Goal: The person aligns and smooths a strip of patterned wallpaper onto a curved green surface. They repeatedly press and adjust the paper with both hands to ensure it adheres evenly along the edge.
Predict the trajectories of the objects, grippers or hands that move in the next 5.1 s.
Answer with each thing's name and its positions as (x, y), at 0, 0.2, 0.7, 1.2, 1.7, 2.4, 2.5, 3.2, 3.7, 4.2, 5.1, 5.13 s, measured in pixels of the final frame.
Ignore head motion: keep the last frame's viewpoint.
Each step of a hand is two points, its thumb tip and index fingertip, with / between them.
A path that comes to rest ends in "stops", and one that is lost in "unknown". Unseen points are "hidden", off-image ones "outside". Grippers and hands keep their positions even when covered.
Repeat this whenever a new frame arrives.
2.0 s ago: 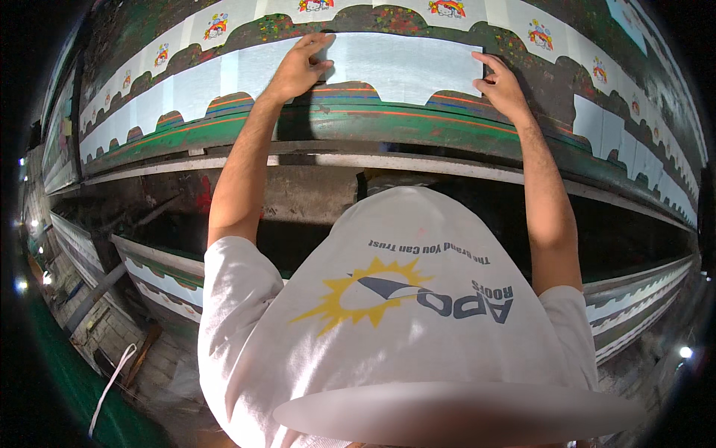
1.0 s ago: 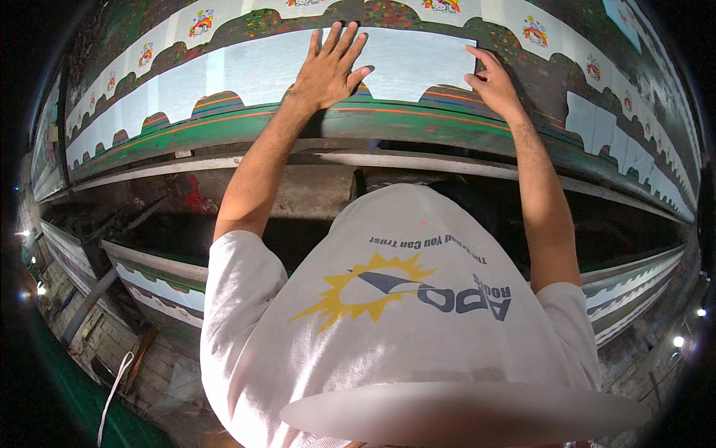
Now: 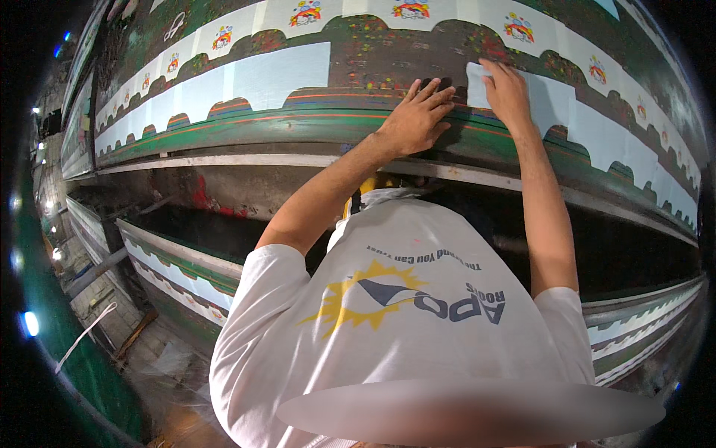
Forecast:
pale blue scalloped sheet: (535, 101) (528, 100) (484, 103) (385, 75) (375, 71) stops
pale blue scalloped sheet: (599, 137) (599, 137) (599, 137) (599, 137) (599, 137) (599, 137) (599, 137) (599, 137) (605, 141) (596, 155) (517, 130) (511, 127)
left hand: (446, 126)/(454, 104) (465, 129)/(470, 113) (438, 92)/(434, 79) (319, 74)/(318, 61) (322, 67)/(319, 50) (348, 64)/(332, 42) (357, 64)/(337, 40) (529, 140)/(528, 105) (550, 173)/(556, 157) (548, 131)/(550, 124) (491, 96)/(477, 81) (479, 91)/(463, 79)
right hand: (486, 78)/(483, 63) (484, 66)/(482, 58) (449, 67)/(446, 64) (457, 75)/(448, 68) (453, 78)/(451, 62) (449, 74)/(450, 61) (447, 75)/(449, 61) (573, 121)/(570, 104) (563, 102)/(563, 96) (559, 118)/(560, 115) (541, 131)/(535, 129) (540, 127)/(534, 124)

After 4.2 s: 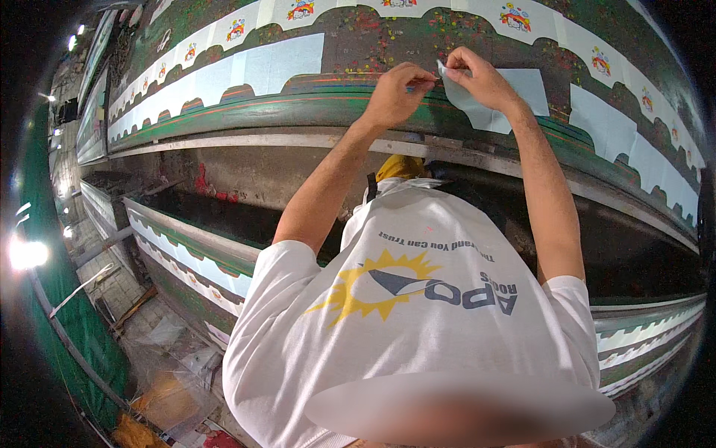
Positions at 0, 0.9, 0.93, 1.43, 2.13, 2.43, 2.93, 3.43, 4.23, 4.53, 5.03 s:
pale blue scalloped sheet: (492, 101) (376, 90) (374, 88) (367, 59) (366, 56) (372, 56) stops
pale blue scalloped sheet: (604, 123) (604, 123) (604, 123) (604, 123) (604, 123) (604, 123) (604, 123) (610, 129) (597, 132) (565, 116) (488, 81)
left hand: (430, 87)/(433, 79) (351, 64)/(345, 55) (345, 63)/(338, 57) (326, 51)/(318, 51) (335, 56)/(323, 36) (344, 54)/(323, 33) (497, 104)/(488, 65) (546, 154)/(550, 133) (561, 118)/(558, 103) (521, 91)/(516, 81) (417, 62)/(422, 56)
right hand: (449, 72)/(453, 69) (440, 93)/(435, 93) (438, 88)/(433, 87) (439, 65)/(436, 50) (436, 63)/(435, 46) (448, 64)/(445, 49) (573, 96)/(570, 81) (569, 90)/(566, 84) (557, 98)/(552, 90) (546, 94)/(542, 90) (539, 87)/(533, 72)

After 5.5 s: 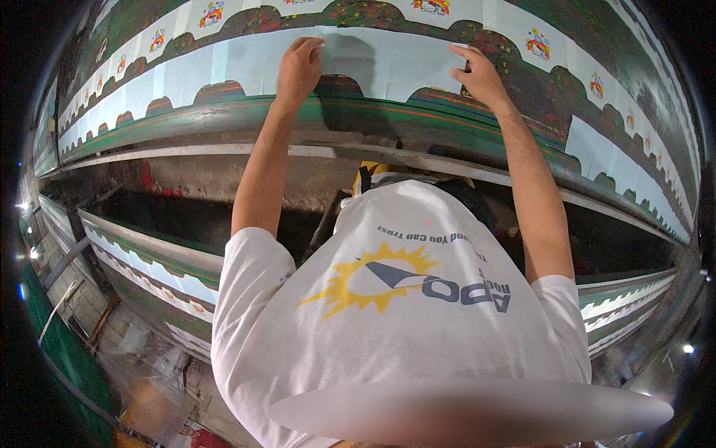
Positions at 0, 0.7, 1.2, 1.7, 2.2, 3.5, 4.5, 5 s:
pale blue scalloped sheet: (593, 149) (593, 149) (593, 149) (596, 156) (579, 149) (518, 97) (538, 103) (538, 103)
left hand: (318, 49)/(322, 40) (427, 56)/(396, 30) (553, 157)/(551, 128) (556, 156)/(564, 144) (545, 118)/(546, 113) (439, 62)/(437, 48) (586, 156)/(586, 130) (595, 175)/(602, 165)
right hand: (450, 71)/(449, 47) (492, 82)/(491, 63) (571, 121)/(570, 107) (568, 117)/(564, 112) (564, 127)/(555, 121) (537, 97)/(534, 79) (603, 146)/(604, 133) (602, 141)/(602, 138)

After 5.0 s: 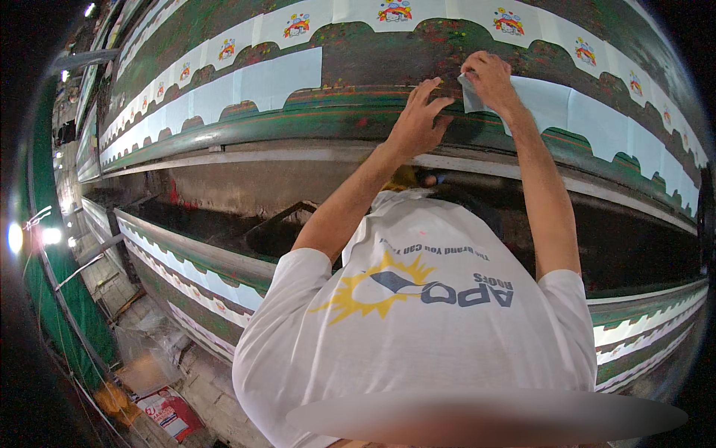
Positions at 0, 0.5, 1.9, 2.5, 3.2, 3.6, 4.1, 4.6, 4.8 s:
pale blue scalloped sheet: (527, 104) (420, 88) (371, 70) (363, 70) stops
pale blue scalloped sheet: (601, 127) (601, 127) (601, 127) (601, 127) (606, 131) (560, 121) (481, 83) (475, 77) (476, 77)
left hand: (448, 119)/(451, 100) (371, 74)/(367, 68) (355, 60)/(332, 41) (503, 122)/(496, 88) (548, 140)/(554, 122) (514, 104)/(512, 94) (422, 68)/(418, 61) (415, 63)/(413, 51) (417, 62)/(415, 51)
right hand: (467, 73)/(465, 70) (442, 78)/(433, 74) (435, 56)/(431, 61) (553, 91)/(553, 73) (554, 100)/(551, 97) (541, 106)/(533, 103) (529, 93)/(520, 75) (525, 87)/(522, 63) (526, 89)/(522, 63)

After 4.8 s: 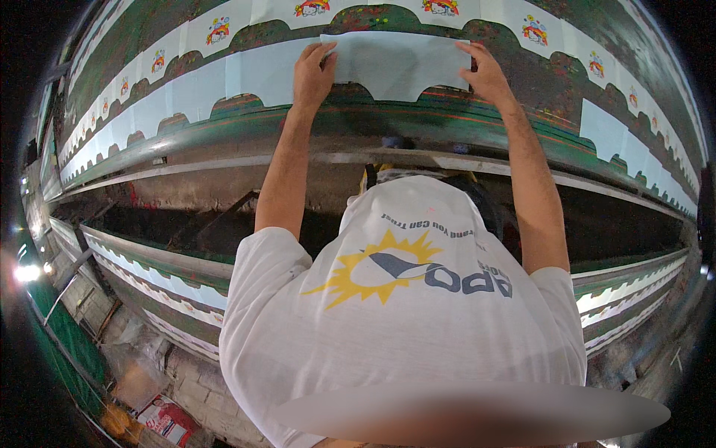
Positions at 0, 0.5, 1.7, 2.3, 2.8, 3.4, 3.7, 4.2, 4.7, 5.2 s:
pale blue scalloped sheet: (604, 131) (604, 131) (604, 131) (609, 132) (596, 144) (533, 110) (513, 87) stops
left hand: (336, 54)/(334, 43) (363, 63)/(349, 37) (548, 157)/(557, 145) (561, 155)/(564, 147) (553, 134)/(557, 124) (479, 84)/(480, 72) (451, 66)/(448, 53) (449, 64)/(443, 49) (471, 64)/(458, 34) (573, 147)/(576, 118)
right hand: (461, 70)/(457, 43) (467, 72)/(464, 47) (572, 96)/(573, 84) (572, 93)/(572, 89) (557, 107)/(556, 103) (545, 100)/(536, 93) (542, 89)/(538, 72) (541, 83)/(537, 65) (541, 89)/(537, 69) (597, 112)/(596, 100)

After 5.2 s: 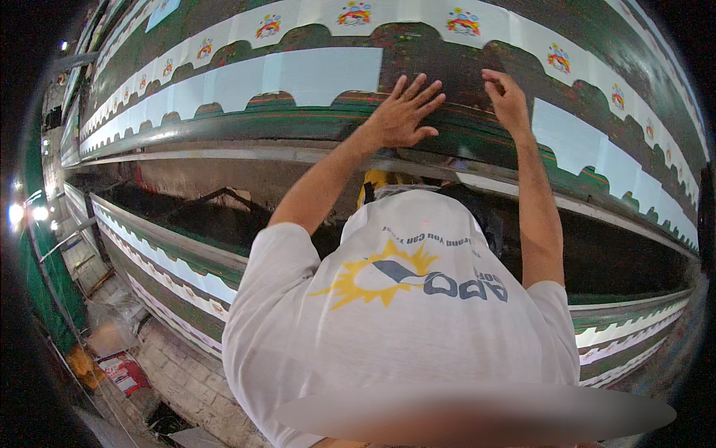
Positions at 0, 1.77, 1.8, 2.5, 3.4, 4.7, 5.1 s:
pale blue scalloped sheet: (571, 137) (484, 132) (478, 130) (430, 81) (436, 84) (447, 80) (447, 80)
left hand: (436, 129)/(441, 94) (443, 117)/(453, 110) (432, 111)/(441, 102) (371, 68)/(369, 55) (401, 67)/(370, 46) (577, 172)/(578, 155) (568, 146)/(567, 137)
right hand: (487, 83)/(484, 69) (499, 126)/(494, 127) (498, 125)/(493, 125) (490, 92)/(488, 75) (490, 95)/(488, 78) (587, 134)/(586, 131) (572, 131)/(570, 127)

